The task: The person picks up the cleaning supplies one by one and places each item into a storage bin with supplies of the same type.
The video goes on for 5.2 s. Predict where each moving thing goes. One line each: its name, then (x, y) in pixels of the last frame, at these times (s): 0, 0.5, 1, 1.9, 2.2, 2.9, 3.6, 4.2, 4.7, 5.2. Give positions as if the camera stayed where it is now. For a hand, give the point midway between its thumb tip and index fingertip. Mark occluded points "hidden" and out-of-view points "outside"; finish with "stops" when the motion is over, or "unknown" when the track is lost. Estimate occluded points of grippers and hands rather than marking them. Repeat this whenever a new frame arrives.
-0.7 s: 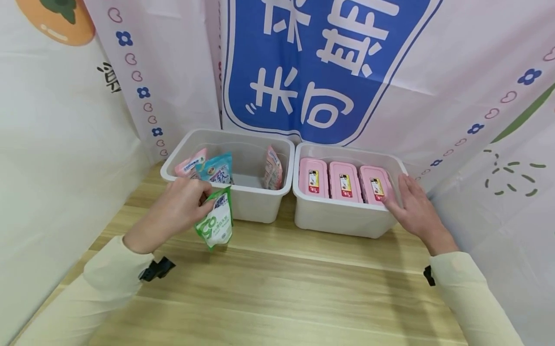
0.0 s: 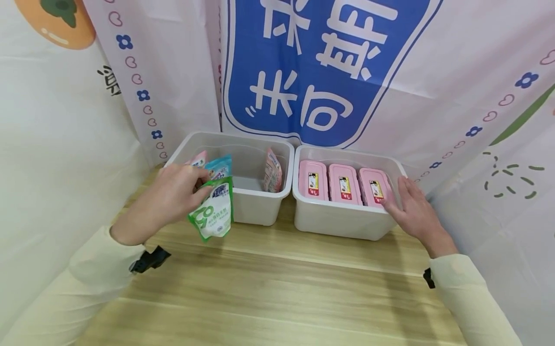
green and white detergent pouch: (213, 209) (212, 197) (214, 182) (230, 154) (236, 147) (241, 147) (246, 161) (248, 171) (248, 175) (249, 178)
left hand: (206, 186) (203, 175) (207, 159) (225, 128) (230, 124) (235, 125) (242, 141) (243, 152) (243, 159) (243, 165)

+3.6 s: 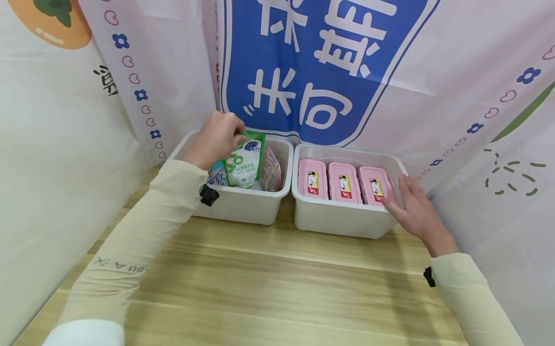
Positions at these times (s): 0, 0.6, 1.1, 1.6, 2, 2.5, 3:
green and white detergent pouch: (245, 161) (247, 170) (247, 174) (248, 178) stops
left hand: (240, 140) (241, 152) (241, 158) (242, 164) (241, 167) (239, 169) (240, 172)

